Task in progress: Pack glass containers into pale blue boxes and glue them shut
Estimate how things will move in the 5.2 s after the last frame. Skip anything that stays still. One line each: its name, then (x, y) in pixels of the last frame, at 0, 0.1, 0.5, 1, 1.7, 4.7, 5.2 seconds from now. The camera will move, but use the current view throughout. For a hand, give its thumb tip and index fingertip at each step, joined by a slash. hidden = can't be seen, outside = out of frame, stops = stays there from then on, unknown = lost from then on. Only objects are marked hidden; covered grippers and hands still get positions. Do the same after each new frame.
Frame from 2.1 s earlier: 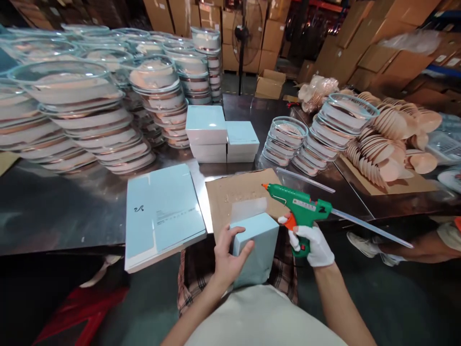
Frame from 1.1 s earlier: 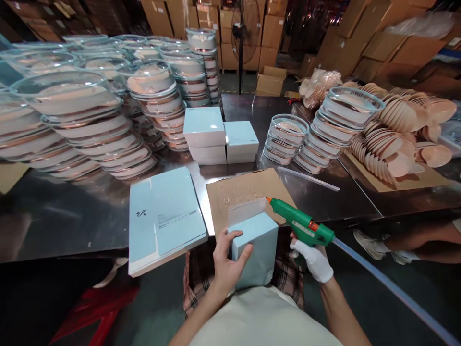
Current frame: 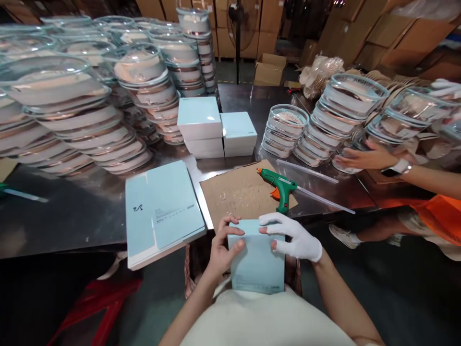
pale blue box: (256, 256) (257, 255) (228, 245) (232, 240) (226, 229) hidden (262, 241)
nested oval glass containers: (287, 120) (287, 120) (287, 120) (287, 120) (328, 134) hidden (261, 235)
nested oval glass containers: (281, 138) (281, 138) (281, 138) (281, 138) (315, 140) (327, 177) (327, 177)
left hand: (244, 241)/(243, 236) (244, 241)/(244, 236) (198, 232)/(180, 215) (177, 230)/(167, 223) (167, 235)/(157, 227) unknown
right hand: (271, 245)/(261, 231) (270, 244)/(260, 232) (294, 160)/(296, 150) (281, 113)/(292, 96) (319, 148)/(322, 125) unknown

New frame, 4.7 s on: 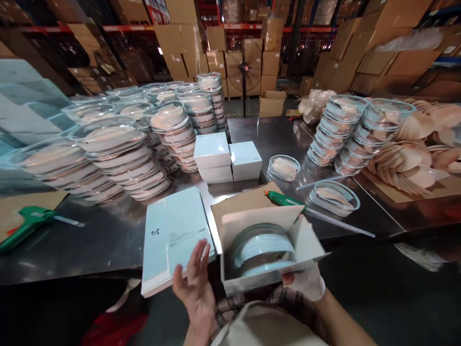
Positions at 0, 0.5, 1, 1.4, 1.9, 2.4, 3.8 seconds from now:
pale blue box: hidden (268, 265) (271, 266) (274, 266) (270, 265) (273, 266) (263, 276)

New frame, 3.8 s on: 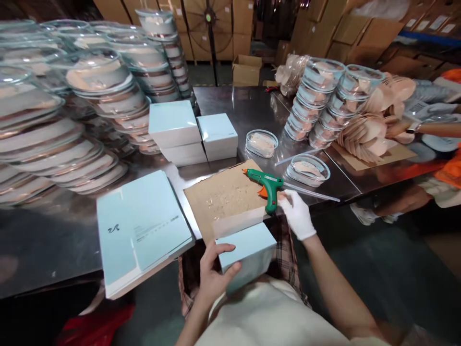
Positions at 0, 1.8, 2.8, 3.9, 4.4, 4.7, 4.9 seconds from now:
pale blue box: (245, 252) (245, 246) (248, 259) (255, 176) (231, 140) (215, 116) (215, 116)
pale blue box: (142, 229) (142, 229) (142, 229) (142, 229) (142, 229) (125, 231) (119, 235)
left hand: (240, 259)/(233, 249) (236, 238)/(231, 234) (224, 234)/(207, 221) (206, 228)/(193, 210) (78, 248)/(70, 249) (94, 250)/(85, 254) (105, 263)/(80, 263)

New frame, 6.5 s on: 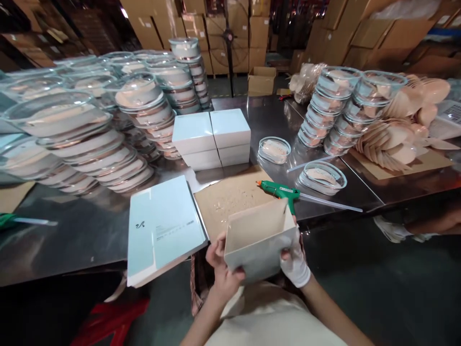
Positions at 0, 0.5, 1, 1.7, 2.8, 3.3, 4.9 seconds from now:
green hot glue gun: (282, 192) (282, 192) (282, 193) (288, 223) (295, 195) (276, 189) (276, 189)
pale blue box: (261, 244) (268, 249) (249, 255) (254, 252) (251, 252) (259, 256) hidden
nested oval glass containers: (323, 178) (323, 178) (323, 178) (323, 178) (323, 178) (323, 178) (308, 160)
left hand: (237, 273)/(227, 236) (266, 282)/(251, 249) (247, 256)/(243, 249) (249, 238)/(244, 232) (242, 244)/(236, 237) (245, 246)/(239, 237) unknown
right hand: (281, 255)/(286, 216) (287, 233)/(299, 217) (284, 209)/(287, 209) (279, 243)/(278, 238) (286, 207)/(282, 212) (262, 217)/(260, 213) (305, 176)/(324, 142)

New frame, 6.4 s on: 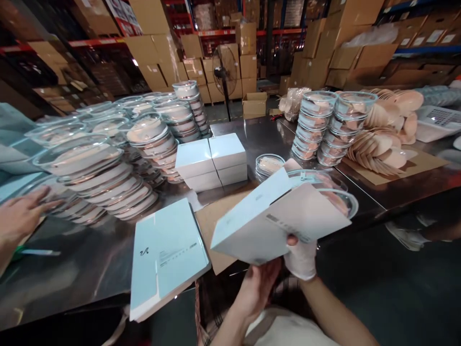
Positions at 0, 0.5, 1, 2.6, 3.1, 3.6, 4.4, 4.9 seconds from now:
green hot glue gun: (273, 203) (273, 203) (273, 203) (267, 243) (292, 211) (273, 205) stops
pale blue box: (277, 221) (272, 240) (266, 263) (253, 273) (248, 267) (255, 268) (245, 275) (202, 164)

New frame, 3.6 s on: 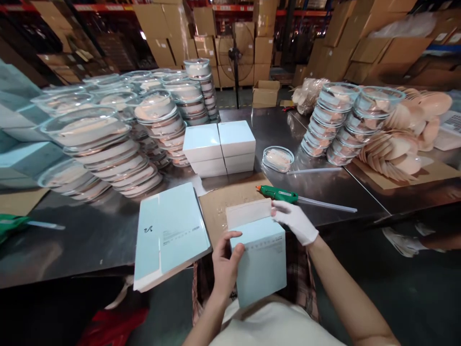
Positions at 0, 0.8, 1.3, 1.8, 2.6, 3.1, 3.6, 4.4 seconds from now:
pale blue box: (259, 258) (249, 262) (214, 149) (197, 124) (199, 129) stops
pale blue box: (170, 232) (170, 232) (170, 232) (174, 228) (250, 279) (246, 282) (259, 251) (249, 261)
left hand: (240, 242)/(239, 238) (215, 237)/(225, 240) (179, 217)/(146, 205) (159, 230)/(135, 238) (222, 277)/(225, 247) (224, 292)/(232, 258) unknown
right hand: (271, 211)/(270, 208) (274, 249)/(261, 227) (229, 158)/(235, 153) (200, 116)/(221, 124) (258, 248)/(263, 250) (278, 265)/(268, 254) (285, 239)/(275, 220) (288, 210)/(290, 212)

